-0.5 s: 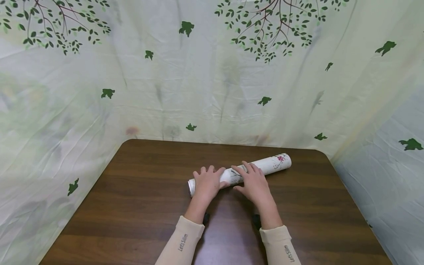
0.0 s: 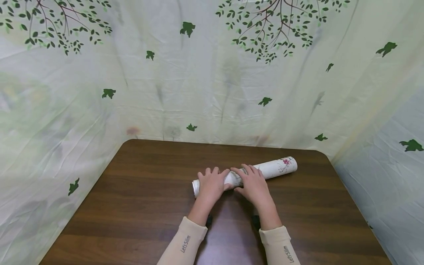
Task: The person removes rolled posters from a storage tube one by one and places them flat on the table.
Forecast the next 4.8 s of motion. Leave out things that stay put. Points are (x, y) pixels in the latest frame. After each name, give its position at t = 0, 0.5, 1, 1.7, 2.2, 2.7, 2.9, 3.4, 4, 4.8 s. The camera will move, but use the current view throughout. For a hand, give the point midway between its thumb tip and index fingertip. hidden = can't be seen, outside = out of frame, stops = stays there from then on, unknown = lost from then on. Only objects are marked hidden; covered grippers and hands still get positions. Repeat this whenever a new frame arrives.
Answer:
white floral storage tube: (244, 176) (247, 176) (248, 177) (251, 176) (254, 175) (258, 176) (258, 176) (261, 176) stops
left hand: (225, 177) (227, 178) (228, 178) (230, 178) (227, 175) (215, 171) (208, 172) (205, 175) stops
right hand: (227, 179) (228, 180) (228, 180) (230, 179) (232, 178) (235, 176) stops

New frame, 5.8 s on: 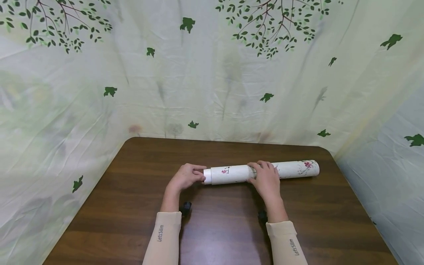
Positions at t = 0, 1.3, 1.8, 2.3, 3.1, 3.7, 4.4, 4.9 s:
white floral storage tube: (265, 172) (269, 172) (268, 172) (269, 172) (271, 172) (273, 173) stops
left hand: (200, 173) (195, 173) (192, 173) (191, 173) (188, 173) (187, 173) (183, 173) (181, 173)
right hand: (242, 172) (246, 171) (245, 172) (246, 171) (248, 172) (250, 172) stops

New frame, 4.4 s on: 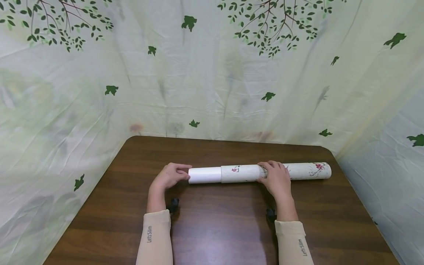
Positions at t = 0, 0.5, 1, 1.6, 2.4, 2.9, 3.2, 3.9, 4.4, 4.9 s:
white floral storage tube: (276, 172) (278, 172) (279, 173) (281, 173) (285, 174) (287, 174) (288, 174) (291, 175) (293, 176) (296, 176)
left hand: (184, 172) (182, 172) (179, 173) stops

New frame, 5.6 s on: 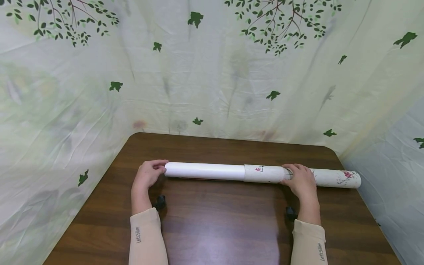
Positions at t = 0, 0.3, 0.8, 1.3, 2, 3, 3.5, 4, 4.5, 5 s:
white floral storage tube: (302, 176) (304, 176) hidden hidden (309, 177) (314, 179) (317, 181) (318, 184) (315, 189) (316, 189)
rolled white poster: (205, 171) (204, 171) (204, 171) (204, 171) (204, 171) (204, 171) (200, 171) (202, 171) (209, 172) (214, 173)
left hand: (160, 165) (158, 165) (156, 165) (154, 165) (152, 165) (147, 165) (140, 166) (144, 167) (151, 166) (156, 165)

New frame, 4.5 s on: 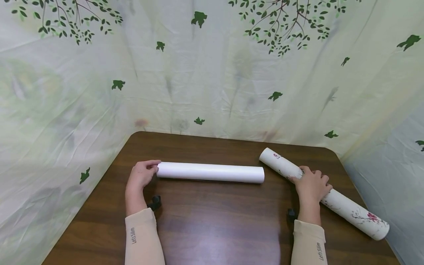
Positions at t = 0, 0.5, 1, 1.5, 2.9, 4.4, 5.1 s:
white floral storage tube: (317, 190) (317, 191) (317, 190) (317, 189) (319, 187) (297, 171) (289, 166)
rolled white poster: (210, 172) (215, 173) (217, 173) stops
left hand: (153, 165) (158, 164) (161, 163) (160, 164) (159, 164) (161, 164) (163, 163)
right hand: (289, 172) (290, 172) (292, 171) (310, 180) (342, 203) (316, 180) (309, 175)

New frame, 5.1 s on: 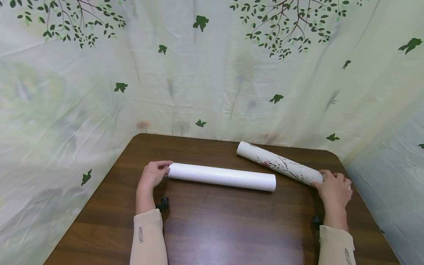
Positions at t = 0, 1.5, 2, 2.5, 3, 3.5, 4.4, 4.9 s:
white floral storage tube: (291, 169) (263, 154) (257, 151) (252, 149) (249, 147) (247, 145) stops
right hand: (311, 177) (281, 157) (274, 154) (269, 151) (266, 148) stops

